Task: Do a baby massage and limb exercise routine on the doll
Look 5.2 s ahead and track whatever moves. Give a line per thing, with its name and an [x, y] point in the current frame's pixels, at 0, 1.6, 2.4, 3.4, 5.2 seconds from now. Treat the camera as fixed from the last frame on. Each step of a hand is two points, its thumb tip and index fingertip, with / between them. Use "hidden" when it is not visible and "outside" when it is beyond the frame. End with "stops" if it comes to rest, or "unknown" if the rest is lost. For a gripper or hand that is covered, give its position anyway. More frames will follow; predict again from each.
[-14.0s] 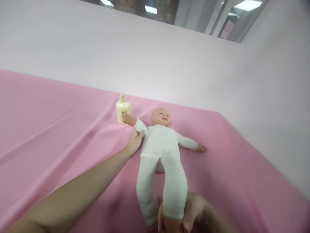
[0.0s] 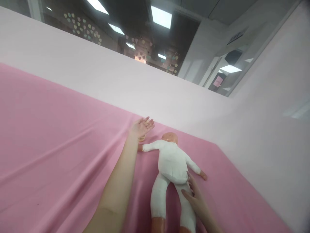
baby doll in white bodysuit: [172, 167] [178, 172] [171, 168] stops
left hand: [145, 119]/[149, 117] [180, 133]/[177, 125] [174, 158]/[177, 152] [172, 164]/[172, 153] [174, 161]/[172, 156]
right hand: [184, 185]/[188, 172] [184, 146]/[176, 136] unknown

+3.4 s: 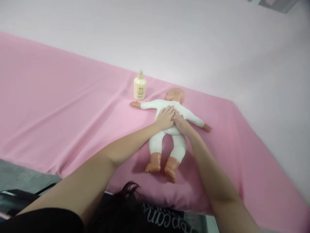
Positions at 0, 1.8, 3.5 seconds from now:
left hand: [174, 120]/[175, 110] [176, 117]/[174, 114] [169, 111]/[166, 114]

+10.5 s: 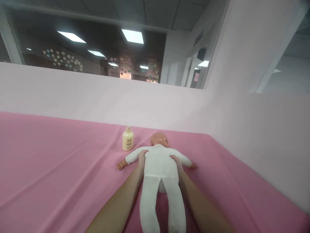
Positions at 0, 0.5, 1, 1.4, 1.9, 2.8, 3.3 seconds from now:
baby doll in white bodysuit: hidden hidden [162, 169] [162, 170] [158, 173] stops

